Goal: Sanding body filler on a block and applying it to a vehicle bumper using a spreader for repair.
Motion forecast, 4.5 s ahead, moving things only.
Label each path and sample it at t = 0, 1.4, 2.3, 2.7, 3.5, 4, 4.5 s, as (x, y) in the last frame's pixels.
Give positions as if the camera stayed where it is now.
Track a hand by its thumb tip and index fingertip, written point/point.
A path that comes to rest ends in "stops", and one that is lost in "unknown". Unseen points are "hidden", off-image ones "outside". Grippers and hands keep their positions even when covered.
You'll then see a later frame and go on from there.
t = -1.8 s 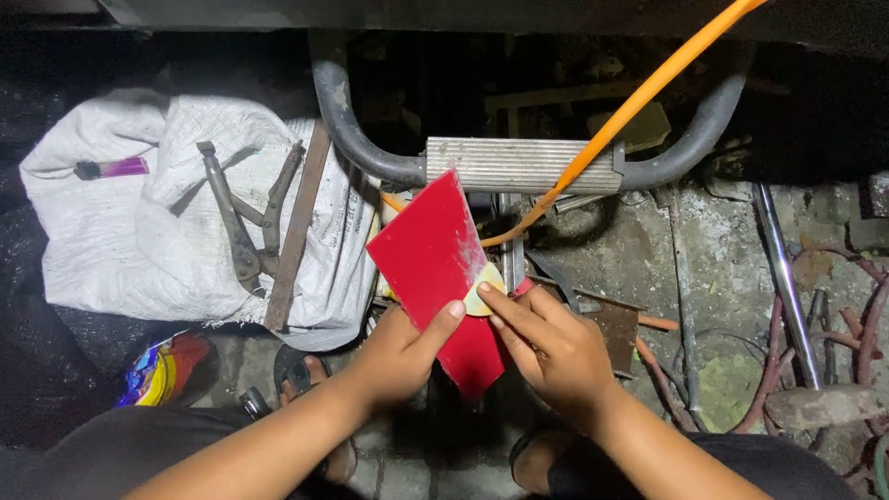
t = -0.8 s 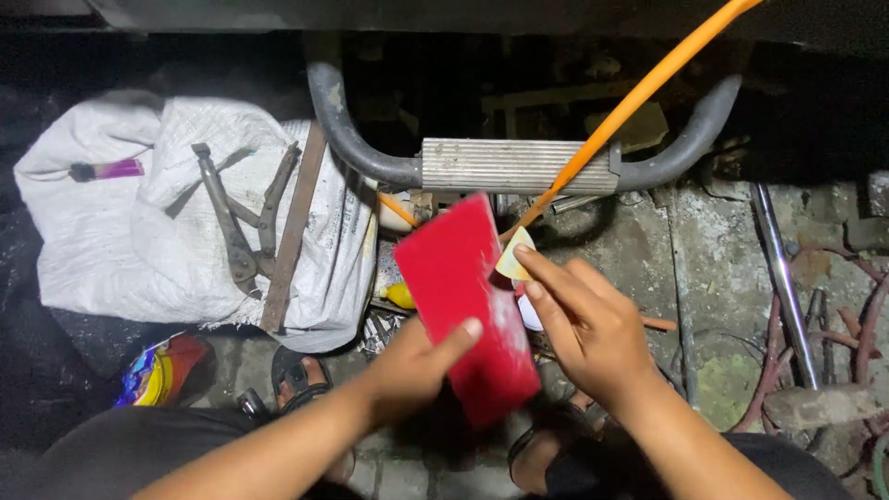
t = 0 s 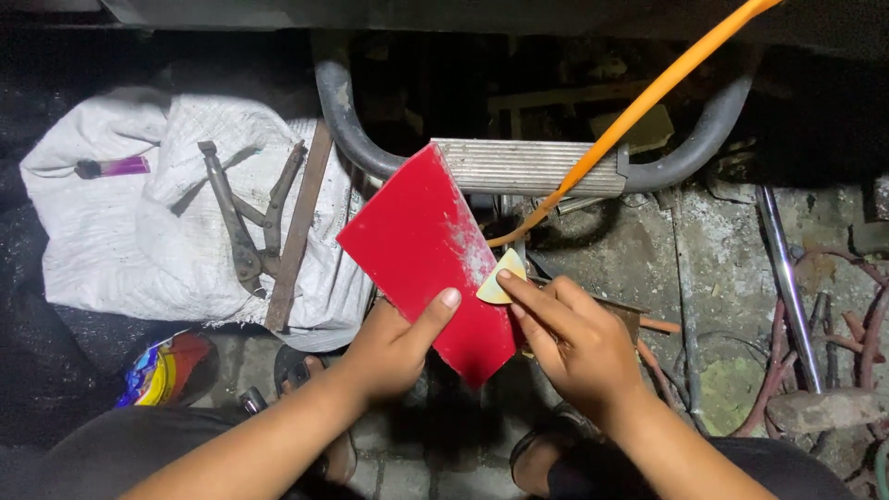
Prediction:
red rectangular plastic board: (431, 260) (444, 283) (450, 289) (489, 343) (429, 253) (438, 263) (429, 253)
small yellow putty spreader: (503, 279) (501, 283) (502, 283) (508, 267) (514, 278) (513, 275) (523, 268)
left hand: (450, 297)/(472, 288) (464, 316)/(483, 307) (468, 320)/(486, 319) (500, 369)/(501, 389) (457, 287)/(461, 272) (472, 298)/(470, 281) (458, 285)/(459, 271)
right hand: (520, 313)/(507, 276) (518, 314)/(502, 280) (518, 315)/(503, 282) (526, 303)/(514, 265) (528, 293)/(513, 289) (524, 293)/(509, 289) (539, 291)/(538, 268)

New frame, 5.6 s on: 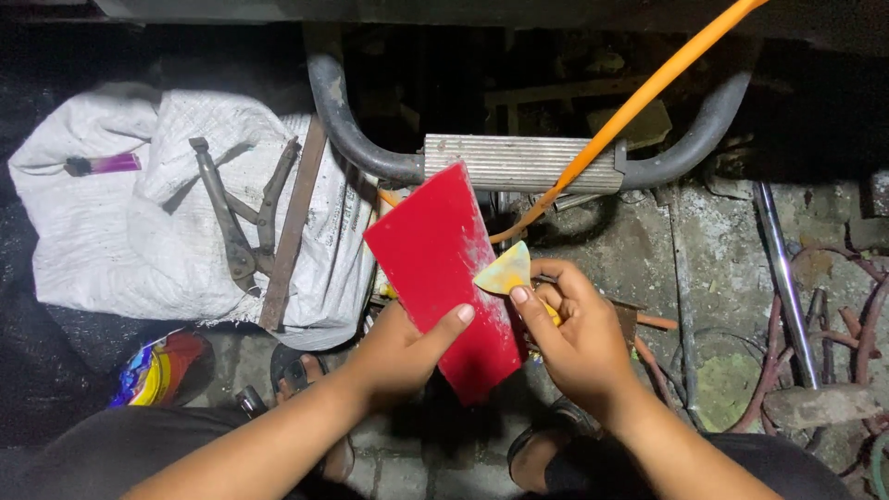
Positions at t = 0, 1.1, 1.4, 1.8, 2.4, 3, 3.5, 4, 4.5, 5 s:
red rectangular plastic board: (444, 278) (431, 260) (438, 270) (428, 257) (409, 251) (416, 259) (428, 274) (432, 282) (434, 286) (493, 357)
small yellow putty spreader: (507, 272) (509, 272) (507, 274) (526, 264) (478, 291) (480, 294) (481, 294) (481, 295) (482, 295) (510, 257)
left hand: (473, 310)/(476, 303) (462, 298)/(467, 282) (464, 303)/(467, 294) (454, 284)/(458, 276) (437, 278)/(454, 265) (433, 282)/(460, 281) (442, 293)/(467, 293) (445, 300)/(473, 301) (451, 306)/(477, 309) (500, 371)/(503, 385)
right hand: (520, 295)/(516, 274) (520, 294)/(519, 273) (514, 293)/(511, 274) (539, 284)/(534, 259) (504, 318)/(493, 295) (503, 319)/(492, 296) (500, 317)/(490, 295) (500, 320)/(491, 299) (500, 321)/(491, 298) (530, 292)/(524, 265)

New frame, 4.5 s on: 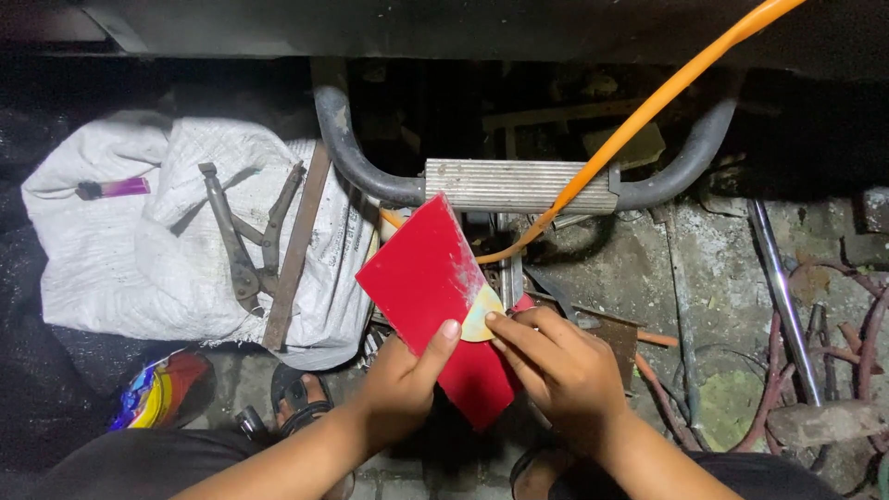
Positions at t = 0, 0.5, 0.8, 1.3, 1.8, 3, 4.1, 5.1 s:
red rectangular plastic board: (436, 307) (495, 377) (443, 295) (418, 269) (426, 278) (448, 310) (400, 260) (460, 316)
small yellow putty spreader: (483, 315) (510, 279) (532, 282) (497, 292) (497, 297) (496, 304) (494, 303) (534, 270)
left hand: (454, 326)/(478, 328) (502, 391)/(505, 405) (451, 309)/(467, 326) (441, 300)/(454, 291) (451, 308)/(465, 299) (467, 337)/(484, 329) (428, 291)/(445, 291) (473, 342)/(483, 348)
right hand: (502, 341)/(492, 318) (531, 312)/(524, 286) (552, 305)/(547, 283) (524, 313)/(508, 292) (520, 316)/(505, 297) (517, 320)/(503, 305) (514, 334)/(503, 302) (547, 297)/(537, 268)

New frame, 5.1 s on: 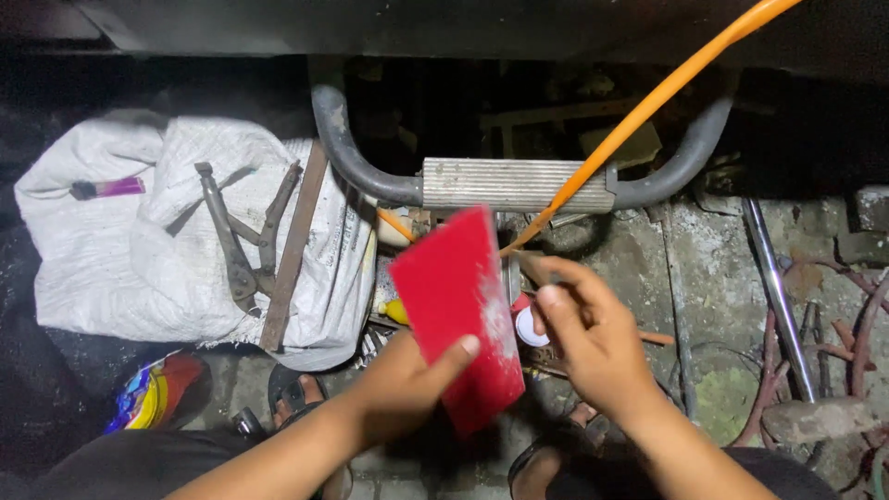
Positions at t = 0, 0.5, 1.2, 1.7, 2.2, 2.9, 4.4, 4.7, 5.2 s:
red rectangular plastic board: (458, 315) (422, 275) (439, 292) (459, 313) (411, 268) (433, 300) (416, 274) (424, 282) (437, 300)
small yellow putty spreader: (532, 269) (504, 294) (502, 297) (507, 291) (490, 305) (485, 307) (498, 299) stops
left hand: (472, 342)/(481, 347) (440, 306)/(455, 303) (459, 327)/(475, 324) (475, 344)/(475, 362) (427, 282)/(437, 269) (454, 321)/(474, 309) (435, 291)/(440, 282) (446, 304)/(450, 289) (462, 322)/(468, 317)
right hand: (545, 296)/(535, 267) (521, 310)/(516, 334) (520, 310)/(514, 331) (523, 306)/(518, 328) (516, 335)/(501, 294) (506, 336)/(493, 298) (514, 311)/(503, 311) stops

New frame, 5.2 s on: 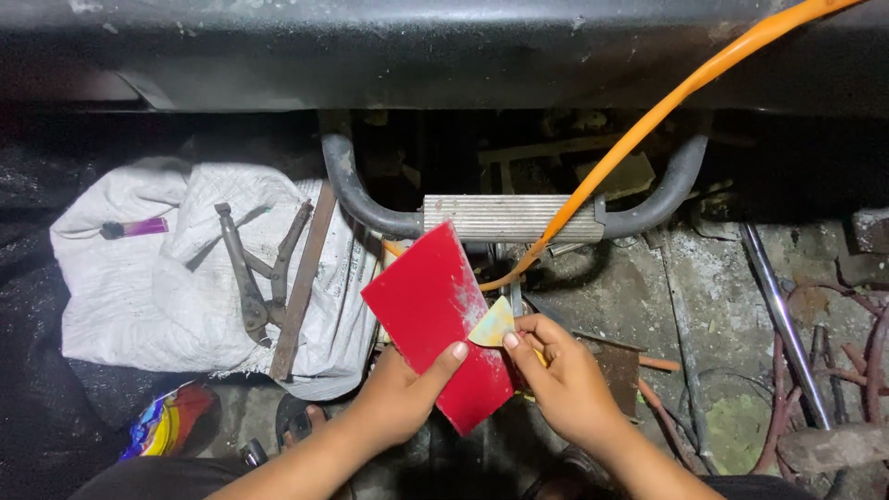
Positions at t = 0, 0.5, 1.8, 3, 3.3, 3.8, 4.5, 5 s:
red rectangular plastic board: (438, 325) (440, 328) (419, 310) (432, 331) (433, 335) (436, 335) stops
small yellow putty spreader: (495, 325) (494, 326) (482, 313) (483, 323) (483, 322) (482, 323) (477, 321) (475, 321)
left hand: (462, 346)/(468, 342) (464, 350)/(472, 340) (437, 320)/(446, 310) (456, 349)/(468, 349) (458, 351)/(472, 349) (459, 351)/(474, 345) (458, 355)/(473, 347) (463, 357)/(472, 354)
right hand: (509, 338)/(501, 342) (508, 338)/(496, 326) (511, 348)/(497, 306) (502, 357)/(483, 327) (502, 356)/(482, 328) (500, 357)/(481, 328) (492, 353)/(478, 326) (483, 346)/(475, 321)

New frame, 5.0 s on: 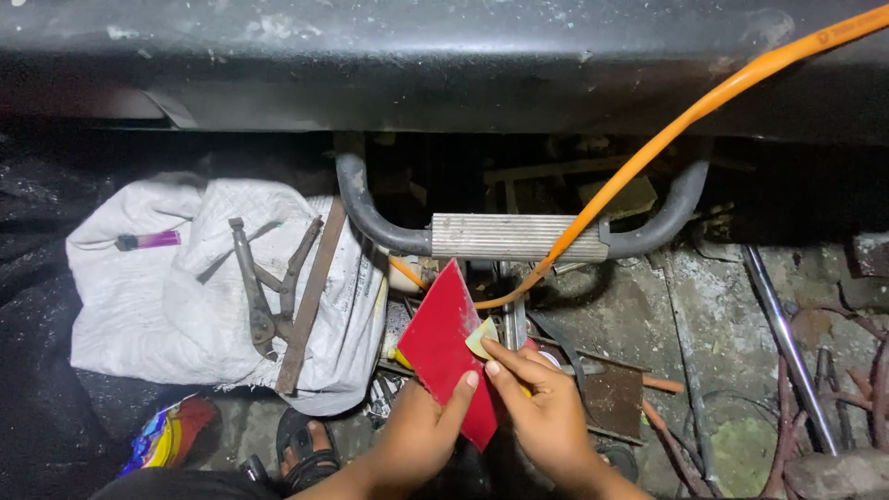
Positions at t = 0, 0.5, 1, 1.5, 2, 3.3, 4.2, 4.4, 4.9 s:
red rectangular plastic board: (449, 350) (446, 344) (437, 338) (443, 346) (452, 358) (432, 326) (451, 345) (454, 351) (478, 377)
small yellow putty spreader: (483, 340) (507, 311) (492, 340) (493, 344) (494, 344) (501, 341) (497, 343) (498, 343) (509, 325)
left hand: (472, 376)/(480, 373) (460, 355)/(471, 348) (461, 354)/(471, 341) (465, 363)/(480, 354) (473, 376)/(486, 362) (457, 347)/(457, 333) (475, 370)/(482, 360) (476, 375)/(484, 363) (492, 402)/(501, 393)
right hand: (492, 365)/(484, 340) (523, 346)/(511, 315) (513, 373)/(492, 344) (513, 376)/(493, 347) (509, 377)/(494, 344) (515, 356)/(511, 360) (510, 359)/(498, 343) (511, 360)/(498, 346) (523, 345)/(516, 316)

